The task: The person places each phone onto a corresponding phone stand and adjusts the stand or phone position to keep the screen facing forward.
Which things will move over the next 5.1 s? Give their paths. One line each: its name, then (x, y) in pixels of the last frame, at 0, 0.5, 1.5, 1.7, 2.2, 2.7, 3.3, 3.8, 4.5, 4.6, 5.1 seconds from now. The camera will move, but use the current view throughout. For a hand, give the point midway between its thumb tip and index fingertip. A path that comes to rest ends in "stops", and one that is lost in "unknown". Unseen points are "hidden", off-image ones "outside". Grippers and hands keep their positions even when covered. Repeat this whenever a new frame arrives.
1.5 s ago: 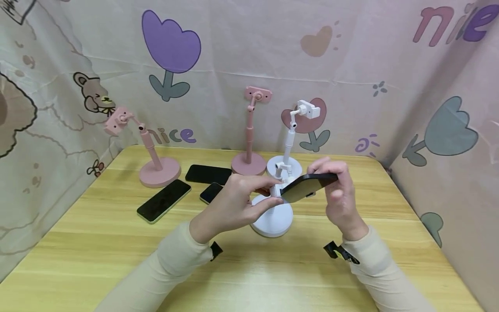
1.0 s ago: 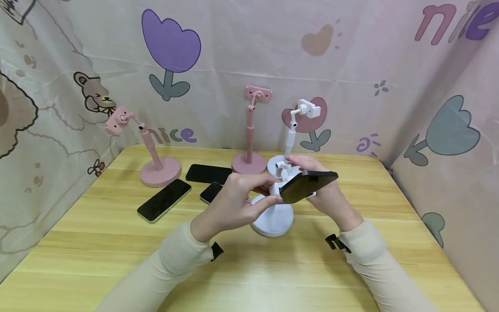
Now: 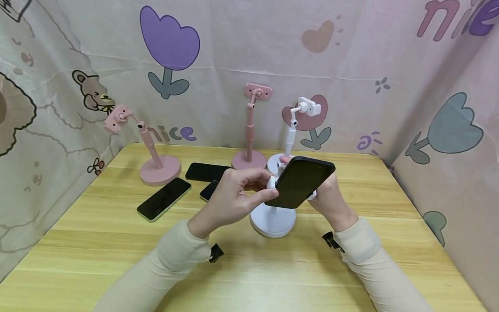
black phone: (300, 182) (297, 177) (297, 170) (297, 171) (297, 172) (298, 173) (301, 174) (321, 173) (357, 166) (359, 164) (369, 153)
white phone stand: (275, 211) (275, 213) (279, 215) (278, 215) (277, 215) (276, 214) (276, 214) (286, 204) (312, 196) (315, 194) (327, 184)
left hand: (272, 192) (270, 187) (270, 179) (270, 180) (269, 182) (271, 183) (273, 179) (265, 166) (267, 166) (267, 167) (259, 174)
right hand: (293, 176) (298, 175) (296, 174) (295, 172) (288, 175) (288, 184) (291, 183) (290, 187) (317, 177) (320, 177) (333, 169)

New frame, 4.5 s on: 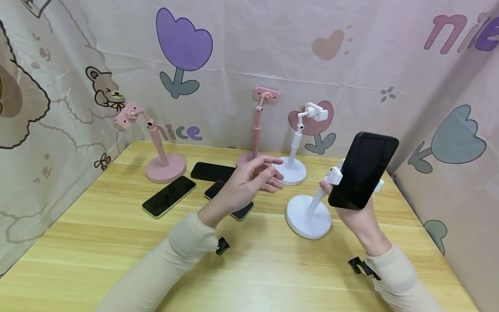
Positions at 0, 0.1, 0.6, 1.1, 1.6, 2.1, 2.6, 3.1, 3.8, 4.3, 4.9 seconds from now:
black phone: (363, 171) (365, 169) (375, 158) (381, 145) (379, 136) (386, 129) (396, 127) stops
white phone stand: (317, 198) (320, 197) (332, 187) (340, 174) (343, 165) (349, 158) (354, 157) stops
left hand: (275, 167) (275, 168) (266, 175) (255, 188) (249, 199) (249, 201) (246, 196) (247, 196) (246, 196) (246, 197) (248, 208)
right hand: (323, 181) (326, 181) (338, 173) (347, 162) (350, 150) (359, 143) (364, 142) (365, 144) (362, 158) (352, 162) (327, 160)

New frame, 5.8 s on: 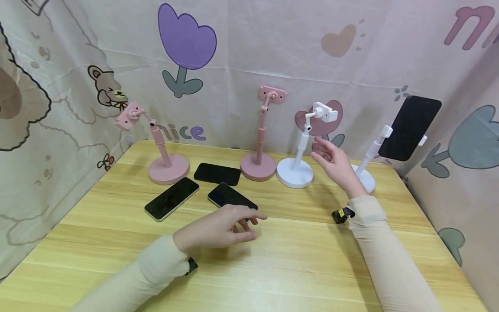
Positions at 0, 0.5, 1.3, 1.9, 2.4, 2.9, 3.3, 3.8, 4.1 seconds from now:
white phone stand: (302, 146) (302, 146) (302, 146) (303, 147) (304, 151) (304, 155) (304, 157) (304, 160) (306, 163)
left hand: (257, 230) (260, 240) (261, 236) (261, 236) (260, 234) (258, 226) (256, 224) stops
right hand: (310, 145) (304, 141) (300, 140) (301, 143) (302, 147) (301, 153) (301, 155) (303, 159) (303, 161)

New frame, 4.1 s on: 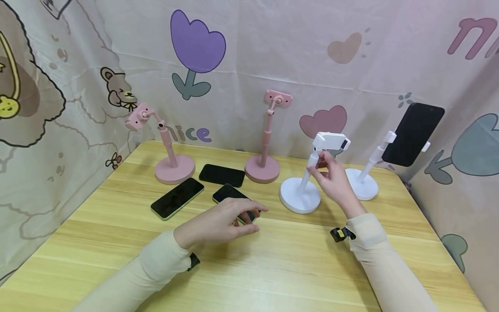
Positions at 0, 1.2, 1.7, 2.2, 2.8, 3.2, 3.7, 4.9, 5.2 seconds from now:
white phone stand: (310, 166) (301, 179) (296, 181) stops
left hand: (259, 222) (257, 220) (256, 217) (247, 208) (229, 195) (214, 194) (206, 198) (202, 206) (202, 206)
right hand: (307, 163) (296, 178) (293, 179) (290, 193) (277, 210) (258, 208) (241, 205) (224, 206) (224, 204)

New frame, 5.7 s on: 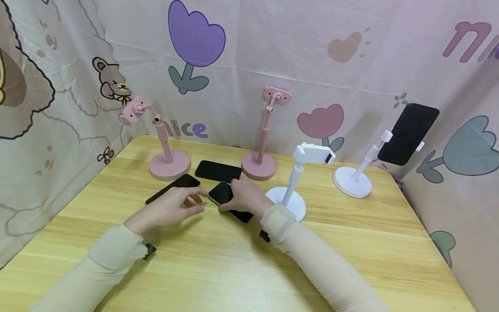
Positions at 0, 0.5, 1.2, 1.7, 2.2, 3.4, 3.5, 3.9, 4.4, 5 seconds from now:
green-edged phone: (228, 198) (231, 194) (234, 189) (242, 184) (252, 175) (344, 141) (348, 139) (368, 133) (377, 129) (375, 129)
left hand: (200, 204) (202, 207) (204, 207) (212, 203) (220, 200) (251, 182) (253, 182) (266, 169) (289, 155) (302, 155)
right hand: (220, 203) (223, 195) (223, 187) (227, 182) (236, 171) (325, 131) (332, 128) (357, 120) (369, 117) (369, 118)

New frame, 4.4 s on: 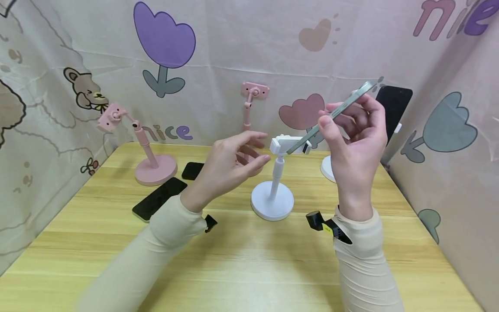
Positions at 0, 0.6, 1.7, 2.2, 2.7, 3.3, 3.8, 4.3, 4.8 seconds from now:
green-edged phone: (331, 116) (331, 117) (329, 119) (328, 113) (324, 109) (324, 109) (322, 108) (317, 107) (317, 107)
left hand: (264, 150) (276, 148) (276, 149) (276, 149) (275, 150) (276, 149) (275, 148) stops
right hand: (333, 105) (334, 106) (328, 107) (326, 101) (320, 96) (317, 95) (312, 95) (305, 96) (304, 95)

